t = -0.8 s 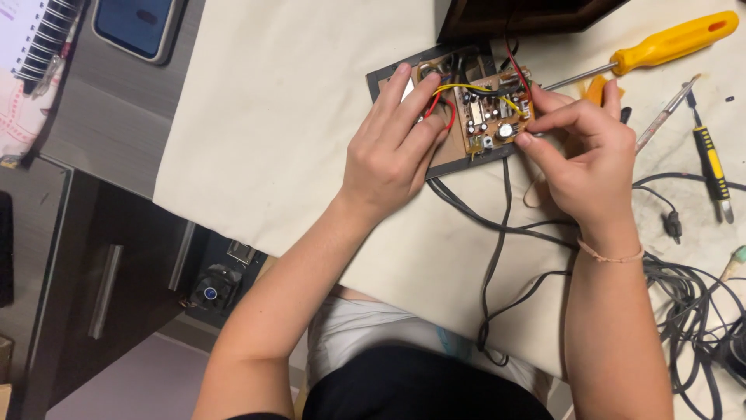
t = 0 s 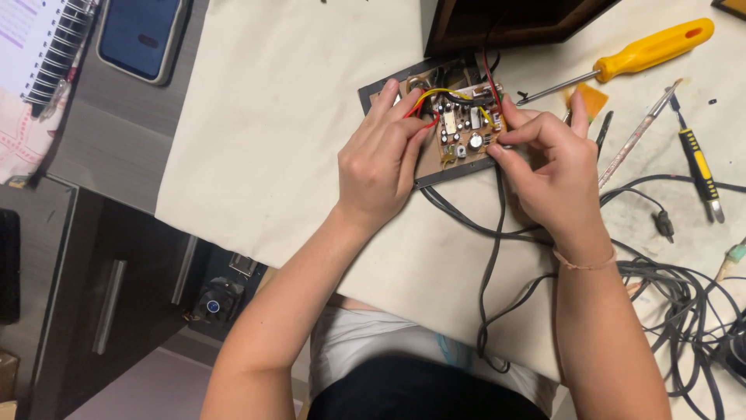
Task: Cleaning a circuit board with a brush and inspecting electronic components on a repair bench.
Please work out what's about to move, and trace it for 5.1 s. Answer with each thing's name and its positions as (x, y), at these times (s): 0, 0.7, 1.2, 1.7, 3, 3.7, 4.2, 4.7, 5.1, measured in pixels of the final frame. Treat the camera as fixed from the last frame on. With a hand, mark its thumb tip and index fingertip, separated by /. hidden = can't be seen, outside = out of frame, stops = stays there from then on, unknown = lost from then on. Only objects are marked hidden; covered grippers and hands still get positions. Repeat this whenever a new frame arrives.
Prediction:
small circuit board with wires: (469, 124) (473, 126) (471, 131) (471, 126) (487, 134) (500, 123) (487, 125) (487, 125) (480, 128)
left hand: (418, 126)/(422, 127) (420, 124)/(422, 125) (413, 122)/(420, 115) (413, 122)/(428, 111) (429, 144)/(431, 139) (427, 134)/(437, 115) (424, 130)/(447, 106) (418, 129)/(448, 113) (434, 122)/(447, 113)
right hand: (493, 147)/(506, 143) (476, 171)/(514, 135) (468, 175)/(512, 121) (450, 165)/(507, 136) (498, 152)/(527, 116) (485, 152)/(540, 109) (457, 159)/(524, 134) (495, 160)/(525, 126) (493, 153)/(513, 133)

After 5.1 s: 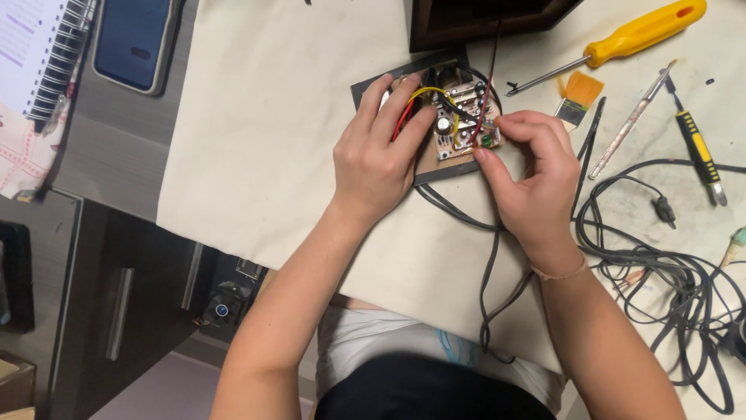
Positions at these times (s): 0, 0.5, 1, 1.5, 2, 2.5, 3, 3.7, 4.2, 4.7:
small circuit board with wires: (466, 120) (460, 126) (468, 129) (483, 110) (482, 107) (487, 89) (487, 92) (472, 133) (467, 117) (466, 110)
left hand: (418, 116)/(431, 107) (418, 123)/(426, 106) (407, 124)/(416, 101) (400, 121)/(416, 102) (401, 123)/(415, 107) (409, 122)/(413, 125) (414, 116)/(410, 121) (401, 126)/(419, 98) (396, 124)/(419, 99) (403, 123)/(432, 100)
right hand: (481, 145)/(500, 124) (422, 173)/(490, 114) (448, 161)/(497, 109) (478, 148)/(520, 91) (478, 136)/(521, 92) (513, 33)/(519, 91) (500, 28)/(545, 90) (463, 158)/(514, 118) (468, 149)/(506, 128) (479, 155)/(503, 118)

